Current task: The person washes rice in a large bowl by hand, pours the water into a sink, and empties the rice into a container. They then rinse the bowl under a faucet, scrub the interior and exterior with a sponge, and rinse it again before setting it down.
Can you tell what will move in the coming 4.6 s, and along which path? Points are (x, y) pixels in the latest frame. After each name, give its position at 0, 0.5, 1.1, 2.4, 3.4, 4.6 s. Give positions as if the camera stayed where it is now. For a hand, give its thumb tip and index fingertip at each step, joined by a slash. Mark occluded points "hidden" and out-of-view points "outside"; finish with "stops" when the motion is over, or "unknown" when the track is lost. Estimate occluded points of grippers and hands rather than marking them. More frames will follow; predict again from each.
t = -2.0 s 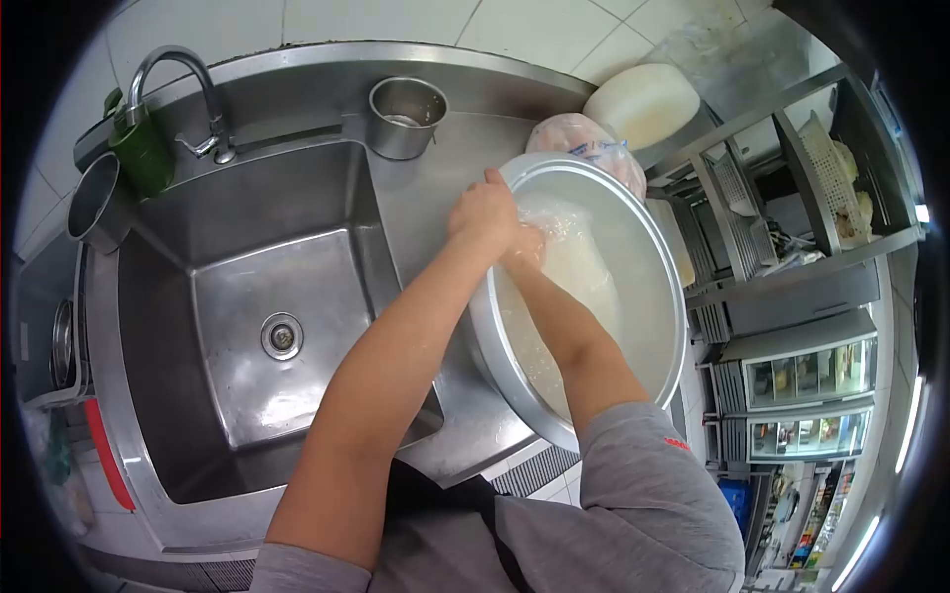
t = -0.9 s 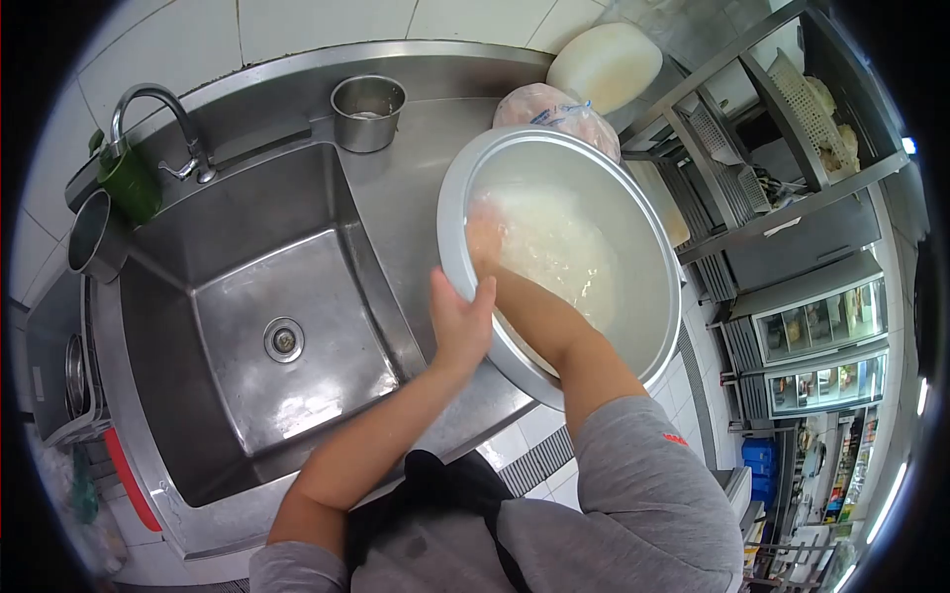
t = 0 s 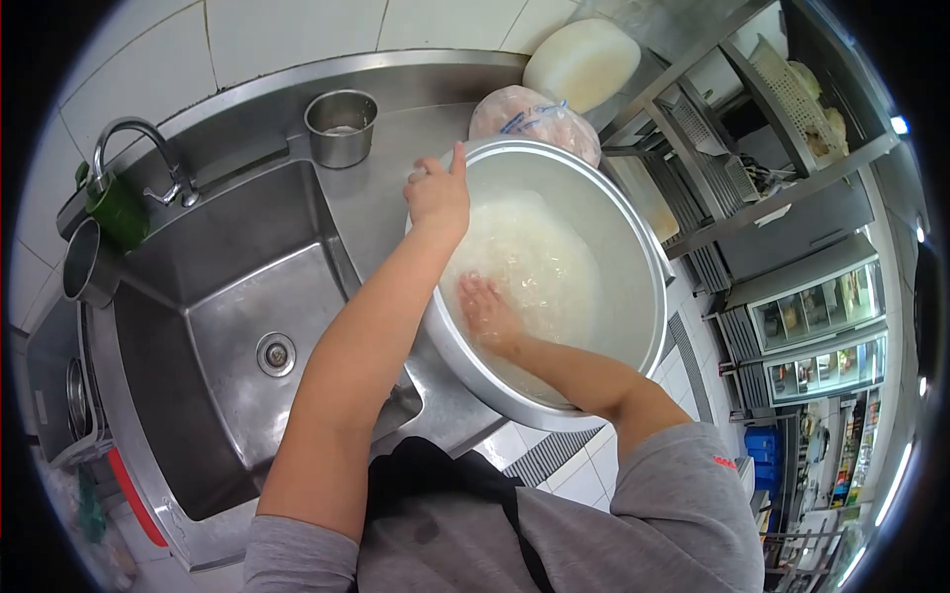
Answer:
right hand: (468, 301)/(466, 275) (466, 265)/(468, 240) (486, 251)/(491, 230) (483, 257)/(487, 244) (425, 259)/(429, 238) (473, 252)/(471, 238)

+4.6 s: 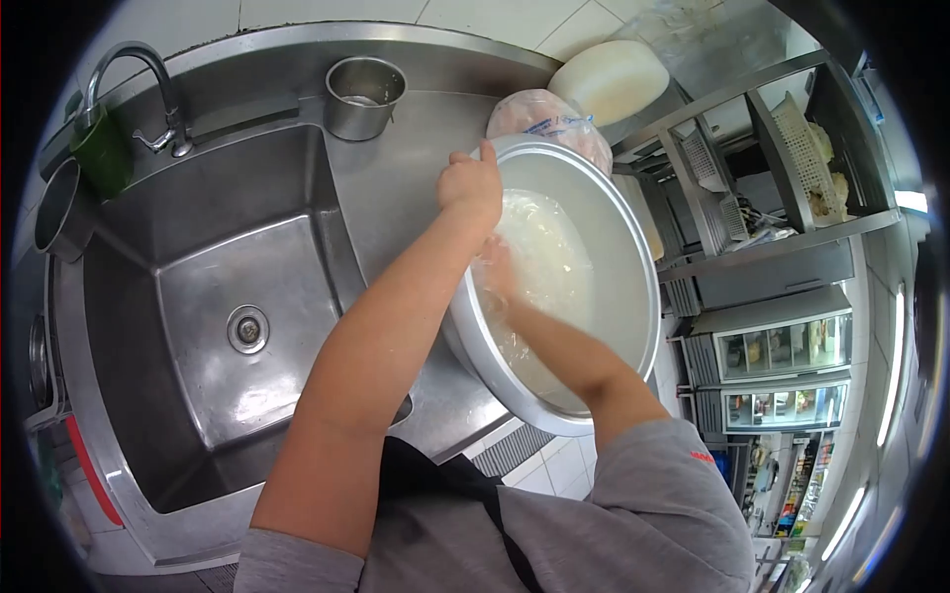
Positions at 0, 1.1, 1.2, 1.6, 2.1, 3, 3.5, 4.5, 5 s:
left hand: (481, 176)/(482, 145) (480, 175)/(481, 142) (476, 175)/(479, 143) (477, 181)/(480, 147) (469, 184)/(478, 145) (466, 188)/(466, 151) (466, 216)/(441, 203) (467, 183)/(457, 167) (469, 186)/(461, 169)
right hand: (478, 253)/(477, 238) (466, 274)/(469, 258) (444, 284)/(443, 263) (467, 218)/(484, 203) (483, 363)/(471, 355) (550, 239)/(556, 230) (436, 208)/(455, 192) (456, 303)/(459, 273) (464, 306)/(463, 283)

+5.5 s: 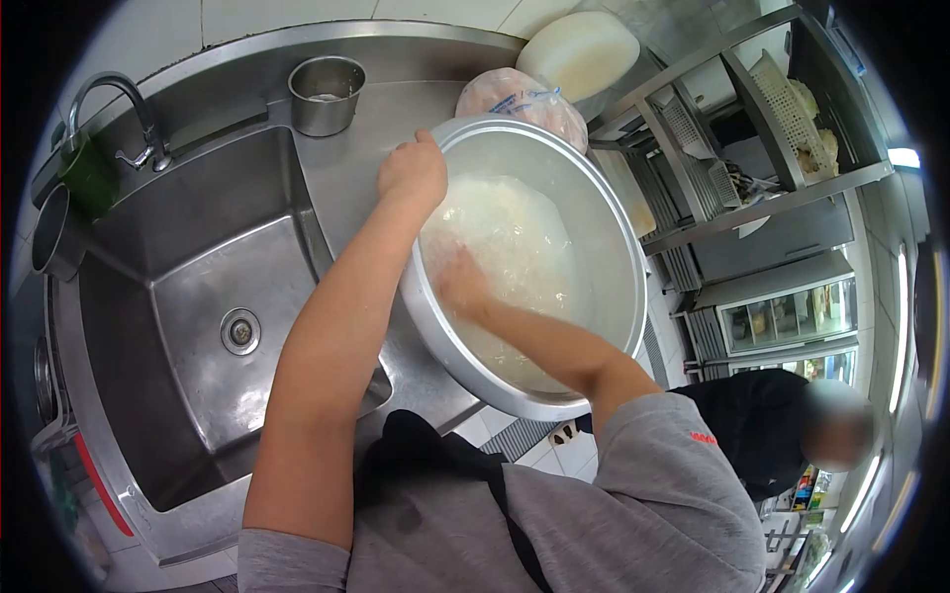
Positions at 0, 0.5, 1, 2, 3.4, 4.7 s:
left hand: (423, 164)/(417, 149) (422, 163)/(418, 145) (422, 166)/(416, 147) (427, 161)/(419, 142) (429, 159)/(418, 138) (429, 177)/(425, 128)
right hand: (436, 281)/(433, 262) (428, 280)/(419, 251) (467, 248)/(463, 223) (488, 253)/(496, 230) (466, 212)/(476, 203) (495, 151)/(468, 149)

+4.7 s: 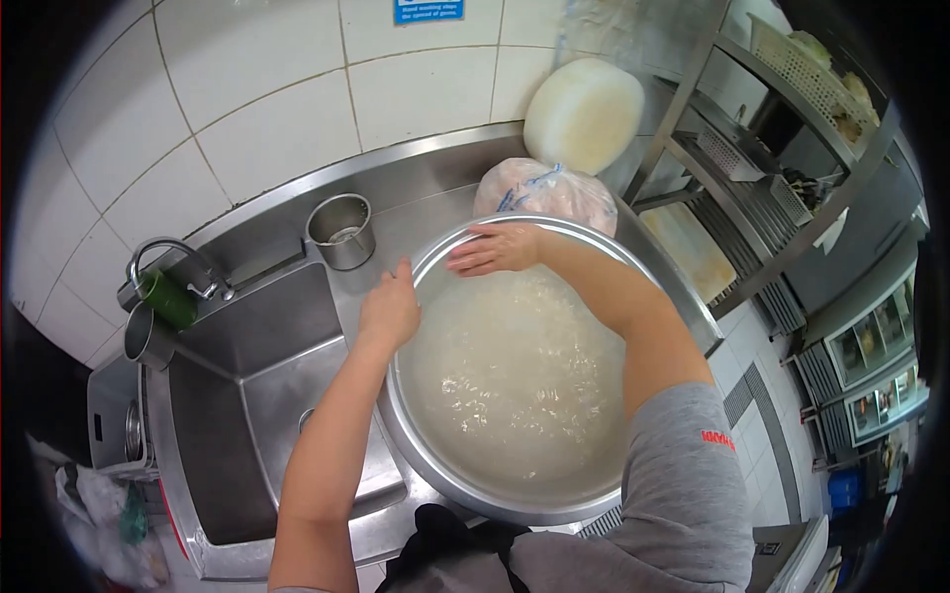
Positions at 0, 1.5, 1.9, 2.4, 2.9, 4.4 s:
large silver metal bowl: (531, 368) (571, 382) (534, 383) (523, 377) (495, 375) (454, 353)
left hand: (412, 306)/(400, 261) (593, 359)/(585, 337) (481, 340)/(491, 330) (378, 293)/(379, 308) (327, 360)/(349, 362) (300, 359)/(314, 354)
right hand: (492, 258)/(463, 264) (669, 351)/(667, 364) (654, 377)/(649, 371) (721, 335)/(698, 341) (695, 227)/(674, 254) (601, 117)/(593, 157)

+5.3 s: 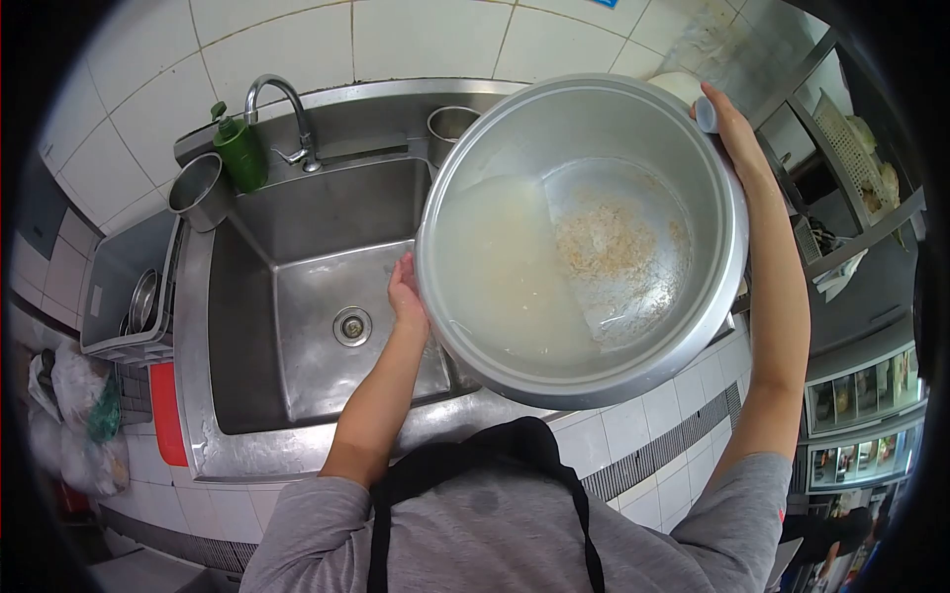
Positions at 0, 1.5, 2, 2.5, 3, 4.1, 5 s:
large silver metal bowl: (582, 242) (570, 232) (561, 228) (555, 225) stops
left hand: (399, 260)/(413, 253) (407, 277)/(431, 262) (404, 282)/(426, 270) (408, 289)/(427, 279) (407, 294)/(429, 284) (416, 296)/(432, 291) (426, 296)/(437, 292)
right hand: (705, 85)/(695, 114) (648, 40)/(651, 77) (612, 24)/(624, 61) (573, 13)/(591, 53) (550, 12)/(574, 46) outside/(539, 37) (508, 13)/(533, 20)

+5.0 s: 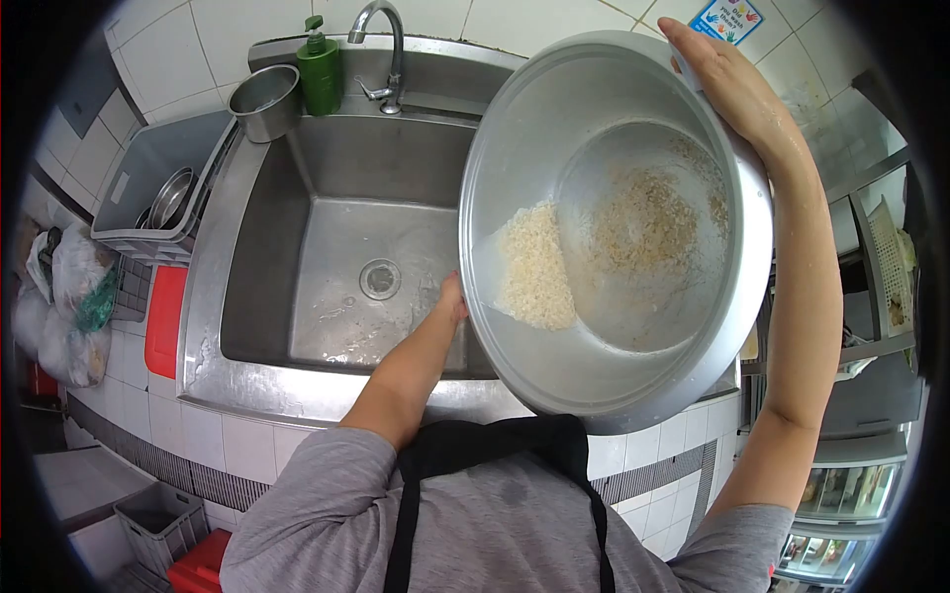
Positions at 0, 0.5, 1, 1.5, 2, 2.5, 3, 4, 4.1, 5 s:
large silver metal bowl: (616, 230) (639, 248) (620, 302) (620, 296) (626, 290) (625, 287) (622, 288) stops
left hand: (465, 267)/(476, 266) (511, 196)/(492, 191) (559, 201)/(542, 178) (579, 176)/(580, 167) (580, 177)/(580, 166) (584, 181)/(583, 168) stops
right hand: (667, 31)/(671, 43) (791, 156)/(768, 174) (732, 283)/(732, 288) (593, 329)/(586, 300) (608, 293)/(618, 274) (622, 278)/(629, 264) (599, 267)/(608, 252) (589, 299)/(587, 274) (585, 297)/(586, 273) (582, 303)/(580, 276)

